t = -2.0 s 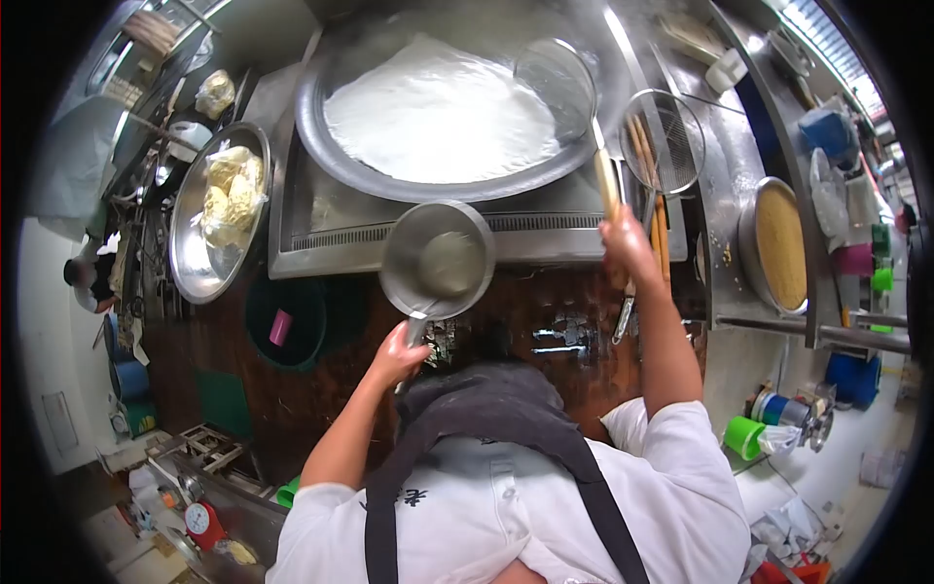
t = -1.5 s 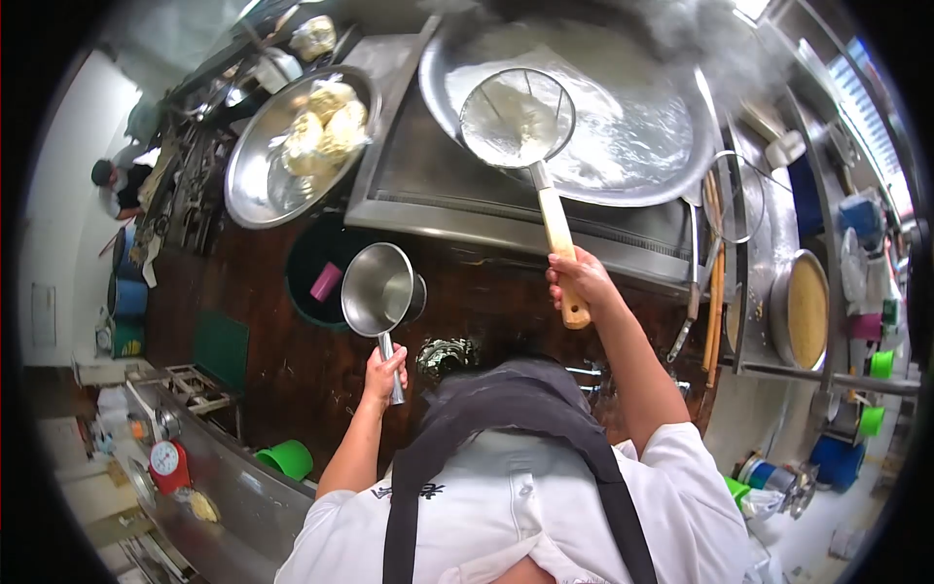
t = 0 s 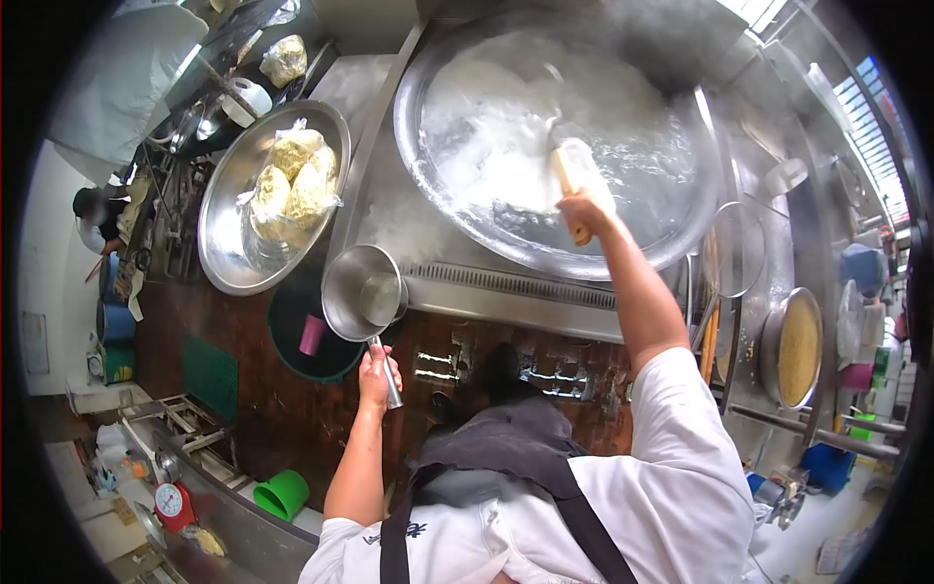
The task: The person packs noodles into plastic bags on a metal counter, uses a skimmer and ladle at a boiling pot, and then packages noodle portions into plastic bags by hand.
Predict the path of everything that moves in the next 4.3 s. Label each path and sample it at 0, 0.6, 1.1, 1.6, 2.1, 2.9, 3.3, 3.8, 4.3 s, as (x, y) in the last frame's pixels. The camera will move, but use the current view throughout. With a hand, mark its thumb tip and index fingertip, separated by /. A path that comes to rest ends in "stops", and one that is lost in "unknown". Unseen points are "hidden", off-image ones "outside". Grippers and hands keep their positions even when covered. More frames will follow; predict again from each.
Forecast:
steel saucepan-style ladle: (365, 295) (355, 317) (353, 326) (364, 327) (373, 313) (366, 298) (374, 294) (378, 292) (374, 304)
wire mesh skimmer with wooden handle: (537, 99) (394, 216) (372, 256) (667, 209) (487, 242) (546, 66) (650, 62) (554, 117) (463, 174)
left hand: (374, 343)/(388, 350) (362, 359)/(375, 367) (352, 362)/(373, 366) (369, 367)/(383, 372) (373, 354)/(384, 358) (361, 346)/(375, 351) (373, 343)/(386, 346) (380, 345)/(391, 347) (374, 352)/(384, 355)
right hand: (558, 205)/(563, 209) (492, 392)/(504, 383) (486, 392)/(495, 372) (664, 310)/(664, 316) (509, 379)/(513, 379) (600, 297)/(616, 284) (694, 147)/(696, 146) (620, 191)/(621, 190) (540, 303)/(547, 303)

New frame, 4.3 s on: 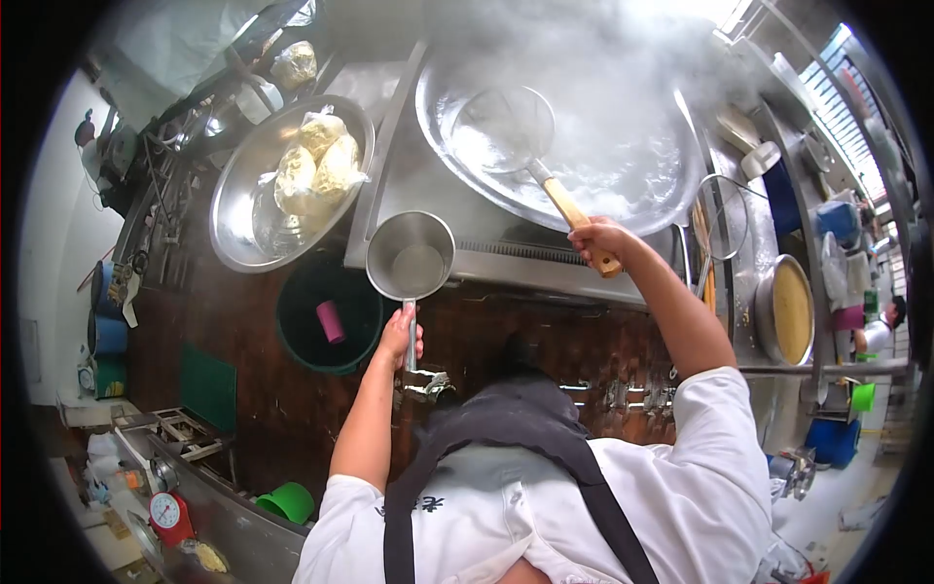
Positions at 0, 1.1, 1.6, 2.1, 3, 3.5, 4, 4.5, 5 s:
steel saucepan-style ladle: (410, 258) (409, 266) (415, 264) (404, 270) (416, 249) (418, 243) (410, 253) (354, 300) (323, 368)
wire mesh skimmer with wooden handle: (502, 131) (624, 78) (595, 173) (452, 166) (633, 80) (551, 103) (504, 129) (419, 186) (737, 183)
left hand: (411, 305)/(418, 312) (410, 311)/(417, 320) (416, 309)/(423, 318) (401, 313)/(408, 323) (421, 292)/(430, 301) (423, 290)/(431, 298) (404, 298)/(413, 308) (373, 346)/(373, 353) (337, 403)/(345, 407)
right hand: (571, 236)/(576, 238) (653, 231)/(670, 221) (590, 291)/(594, 295) (520, 349)/(536, 334) (669, 131)/(670, 131) (606, 165)/(609, 167) (562, 254)/(569, 257) (532, 329)/(535, 316) (706, 318)/(718, 308)

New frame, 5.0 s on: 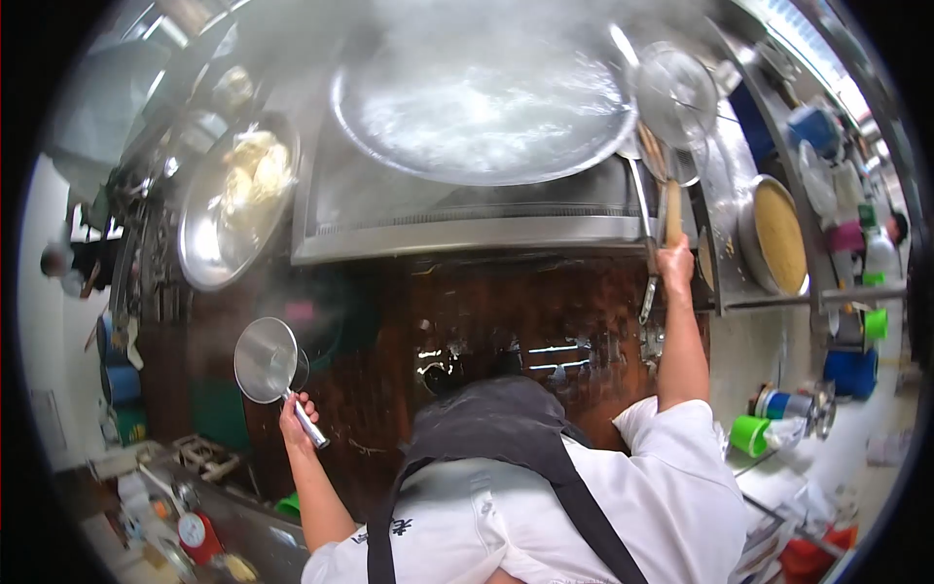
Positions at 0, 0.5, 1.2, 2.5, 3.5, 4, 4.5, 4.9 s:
steel saucepan-style ladle: (270, 361) (266, 357) (316, 319) (281, 227) (266, 335) (293, 322) (273, 308) (252, 206)
wire mesh skimmer with wooden handle: (674, 96) (676, 135) stops
left hand: (287, 392)/(295, 395) (283, 367)/(288, 377) (318, 352)/(314, 348) (296, 269)/(286, 272) (279, 361)/(276, 367) (298, 343)/(301, 345) (294, 342)/(291, 339) (272, 264)/(263, 259)
right hand: (664, 251)/(677, 238) (647, 243)/(674, 241) (550, 352)/(567, 333) (326, 231)/(330, 228) (320, 241)/(327, 233) (321, 240)/(326, 232) (323, 240)/(328, 235) (342, 190)/(345, 177)

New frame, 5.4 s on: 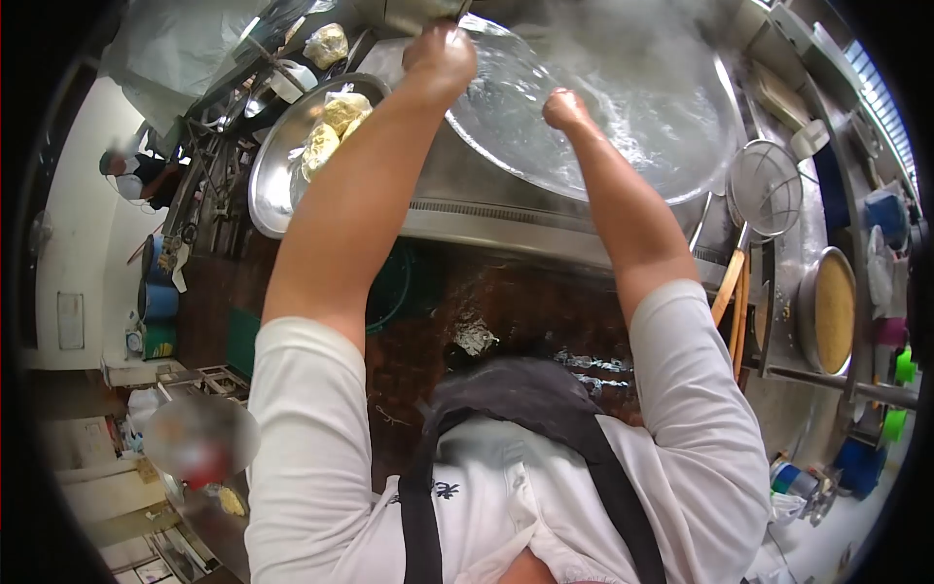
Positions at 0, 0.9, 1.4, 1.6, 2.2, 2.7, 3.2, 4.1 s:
steel saucepan-style ladle: (423, 12) (584, 85) (903, 323) (887, 322) hidden hidden hidden hidden
left hand: (455, 40)/(450, 43) (608, 186)/(599, 158) (610, 253)/(612, 220) (580, 252)/(582, 229) (420, 284)/(423, 270) (291, 368)/(295, 355) (248, 382)/(252, 375) (248, 410)/(250, 415)
right hand: (555, 113)/(553, 108) (592, 243)/(624, 198) (879, 331)/(876, 334) (882, 333)/(877, 336) (792, 239)/(800, 221) (358, 197)/(360, 169) (201, 63)/(207, 49) (226, 295)/(222, 291)

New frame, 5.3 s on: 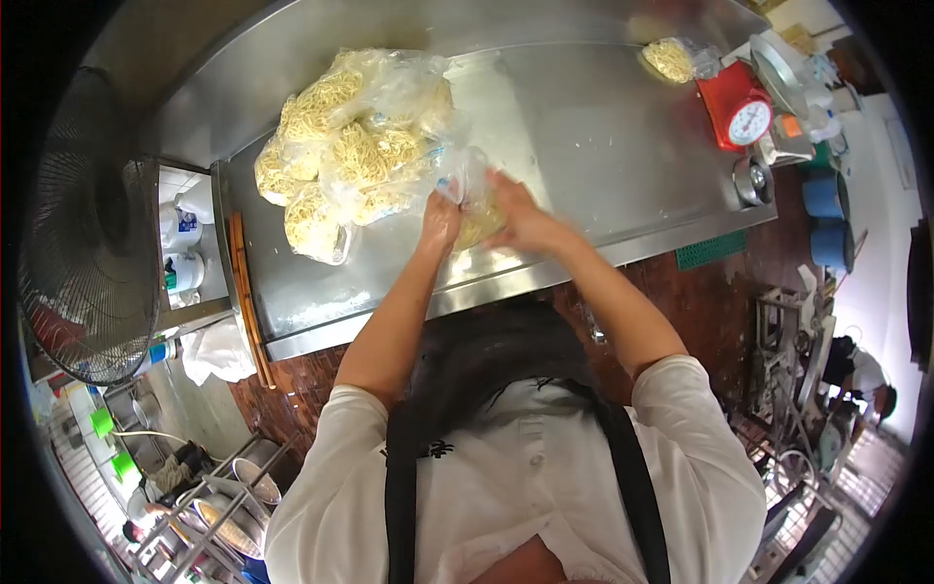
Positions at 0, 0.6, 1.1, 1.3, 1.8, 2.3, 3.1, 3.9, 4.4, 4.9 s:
small plastic bag of noodles: (473, 212) (496, 206) (525, 177) (518, 136) (503, 185) (508, 228) (566, 207) (622, 160) stops
left hand: (455, 191)/(466, 183) (457, 162)/(462, 153) (487, 203)/(479, 174) (470, 162)/(474, 176) (514, 214)/(510, 222) (488, 213)/(496, 201) (527, 187)/(524, 157) (513, 173)/(502, 146) (508, 151)/(515, 147) (514, 223)/(507, 184)
right hand: (478, 241)/(481, 172) (498, 199)/(492, 181) (496, 193)/(491, 188) (511, 177)/(509, 168) (534, 221)/(529, 214) (507, 208)/(507, 186) (593, 189)/(599, 189) (503, 182)/(502, 158) (508, 213)/(524, 189) (514, 200)/(516, 196)

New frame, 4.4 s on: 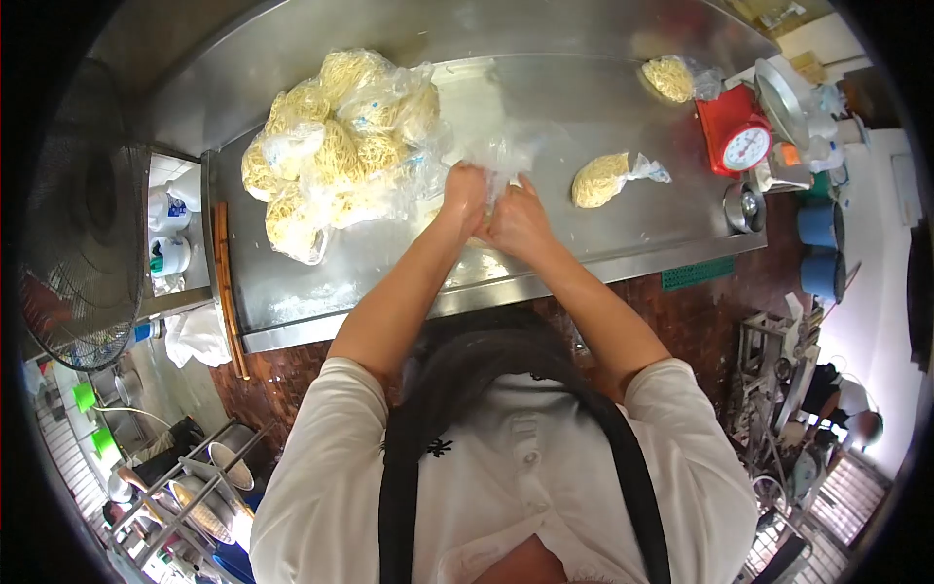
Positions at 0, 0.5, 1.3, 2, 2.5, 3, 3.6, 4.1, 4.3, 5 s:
small plastic bag of noodles: (489, 219) (492, 227) (495, 249) (500, 263) (514, 252) (576, 138) stops
small plastic bag of noodles: (298, 117) (298, 117) (298, 117) (298, 117) (298, 117) (296, 113) (489, 227) (486, 191) (484, 185) (468, 187)
left hand: (482, 167)/(490, 162) (482, 240)/(479, 200) (482, 233)/(484, 226) (484, 244)/(483, 224) (513, 255)/(518, 238) (296, 127)/(288, 120) (475, 245)/(458, 207) (481, 166)/(479, 153) (511, 234)/(471, 180) (488, 214)/(495, 228)
right hand: (476, 230)/(495, 206) (481, 219)/(484, 214) (491, 211)/(490, 207) (493, 252)/(489, 232) (519, 236)/(520, 227) (593, 190)/(597, 183) (467, 236)/(464, 210) (472, 212)/(478, 180) (509, 153)/(500, 153) (512, 245)/(510, 243)

